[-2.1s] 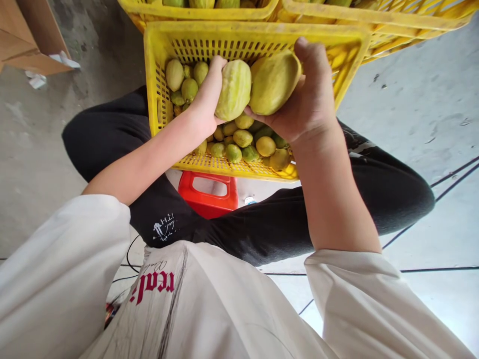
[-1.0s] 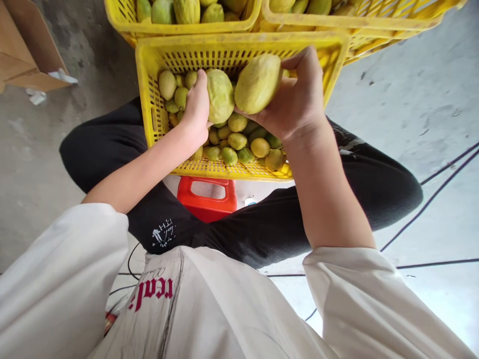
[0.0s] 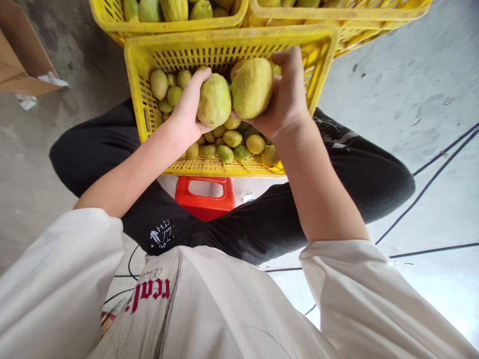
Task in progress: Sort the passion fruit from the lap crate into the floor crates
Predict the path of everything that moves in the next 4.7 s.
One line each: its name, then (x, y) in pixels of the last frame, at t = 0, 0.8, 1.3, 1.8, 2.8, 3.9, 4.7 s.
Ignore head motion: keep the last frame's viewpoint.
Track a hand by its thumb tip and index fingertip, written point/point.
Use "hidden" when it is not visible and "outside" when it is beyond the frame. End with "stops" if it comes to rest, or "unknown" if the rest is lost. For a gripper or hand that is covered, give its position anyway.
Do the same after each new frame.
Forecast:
pale green wrinkled fruit: (214, 101) (218, 96) (212, 88) (210, 91) (204, 91) (213, 102) hidden
large yellow oval fruit: (252, 88) (255, 85) (253, 82) (245, 92) (247, 85) (250, 90) (241, 98)
left hand: (207, 54)/(213, 64) (227, 51)/(222, 57) (202, 43)/(217, 46) (215, 48)/(216, 52) (198, 45)/(208, 55) (229, 66)/(225, 72) unknown
right hand: (265, 53)/(248, 68) (259, 46)/(251, 62) (273, 49)/(257, 62) (232, 63)/(237, 67) (237, 64)/(243, 67) (265, 38)/(244, 43) (240, 59)/(242, 64)

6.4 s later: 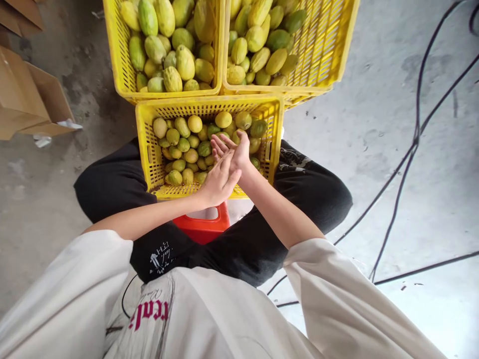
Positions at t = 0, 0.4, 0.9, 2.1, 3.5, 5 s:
left hand: (241, 172)/(239, 148) (229, 207)/(246, 179) (219, 195)/(243, 197) (207, 184)/(217, 169) stops
right hand: (222, 125)/(211, 134) (232, 122)/(209, 129) (226, 136)/(194, 145) (215, 136)/(198, 172) (199, 184)/(202, 181) (200, 185)/(207, 178)

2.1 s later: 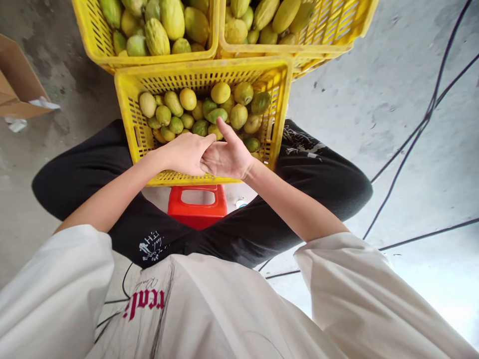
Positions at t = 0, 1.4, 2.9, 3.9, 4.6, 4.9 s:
right hand: (208, 109)/(189, 156) (192, 169)/(195, 165) (194, 170)/(201, 162) (197, 173)/(200, 159) (197, 173)/(200, 161) (194, 172)/(194, 162)

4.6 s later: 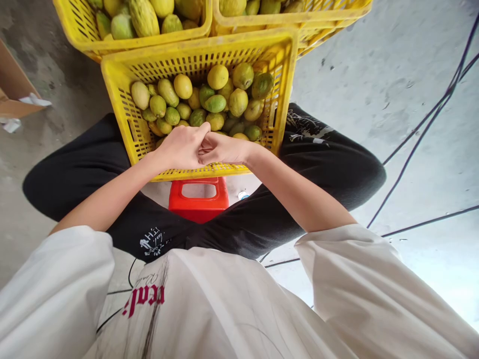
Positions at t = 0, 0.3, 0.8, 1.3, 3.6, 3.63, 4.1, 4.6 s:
left hand: (201, 159)/(208, 140) (200, 159)/(208, 139) (199, 158)/(209, 137) (203, 157)/(211, 137) (219, 184)/(221, 172) (219, 186)/(221, 172) (221, 182)/(218, 168) (205, 185)/(213, 173)
right hand: (195, 166)/(197, 153) (191, 165)/(191, 155) (184, 163)/(188, 157) (186, 166)/(187, 157) (198, 217)/(213, 189) (198, 217)/(213, 189) (182, 200)/(184, 187) (183, 210)/(187, 189)

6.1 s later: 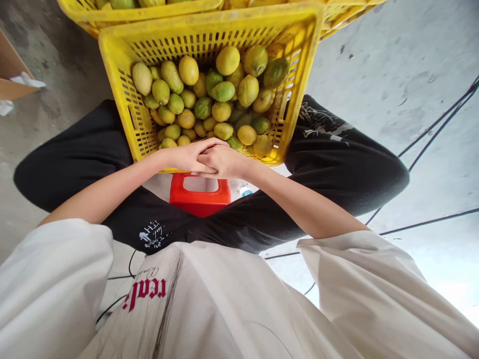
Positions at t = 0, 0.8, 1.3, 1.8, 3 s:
left hand: (213, 175)/(230, 149) (208, 182)/(219, 173) (174, 154)/(170, 149) (166, 151)/(165, 137) (182, 156)/(186, 138)
right hand: (192, 171)/(201, 170) (194, 196)/(201, 194) (214, 145)/(212, 142) (229, 143)/(226, 134) (226, 143)/(233, 126)

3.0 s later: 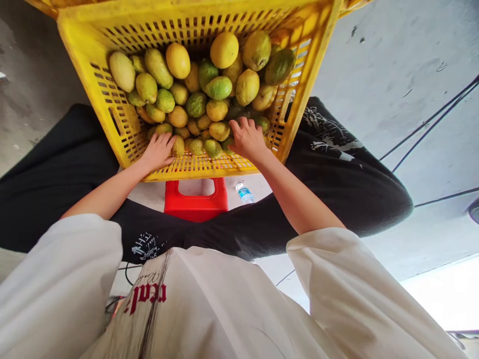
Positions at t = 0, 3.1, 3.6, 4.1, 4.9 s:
yellow-green oval fruit: hidden (208, 160) (205, 155) (208, 151) (207, 148)
right hand: (222, 143)/(229, 124) (215, 150)/(213, 148) (212, 145)/(208, 151) (212, 139)/(208, 142) (213, 139)/(206, 138)

